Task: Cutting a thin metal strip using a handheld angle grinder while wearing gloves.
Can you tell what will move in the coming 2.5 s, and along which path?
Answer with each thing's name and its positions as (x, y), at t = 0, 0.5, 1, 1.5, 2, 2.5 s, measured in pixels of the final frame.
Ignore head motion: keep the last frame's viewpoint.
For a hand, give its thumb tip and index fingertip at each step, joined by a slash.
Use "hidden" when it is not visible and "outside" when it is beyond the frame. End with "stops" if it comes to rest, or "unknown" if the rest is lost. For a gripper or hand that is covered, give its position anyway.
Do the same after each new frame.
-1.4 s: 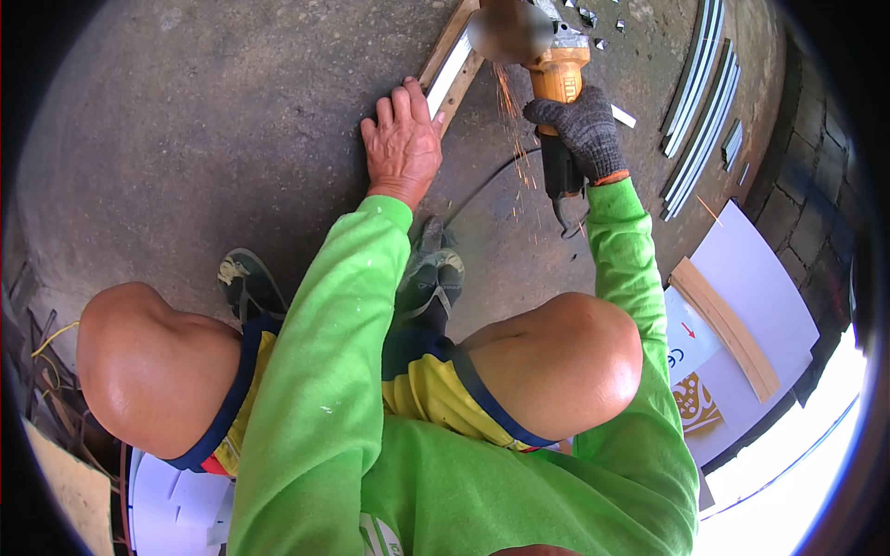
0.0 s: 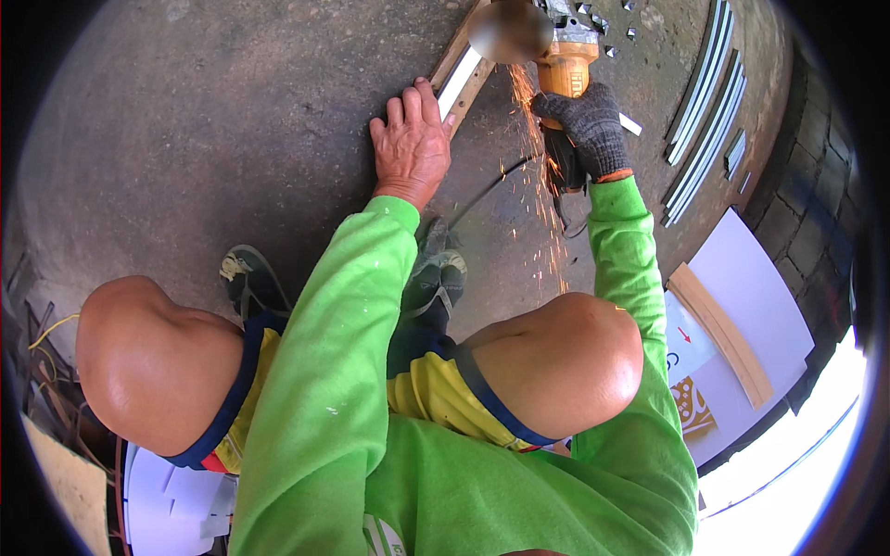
orange and black angle grinder: (563, 81) (562, 87) (564, 88) (558, 92) (574, 116) (621, 142)
right hand: (533, 105)/(552, 99) (530, 109)/(548, 103) (530, 110)/(550, 104) (524, 114)/(543, 106) (543, 135)/(554, 121) (587, 156)/(593, 147)

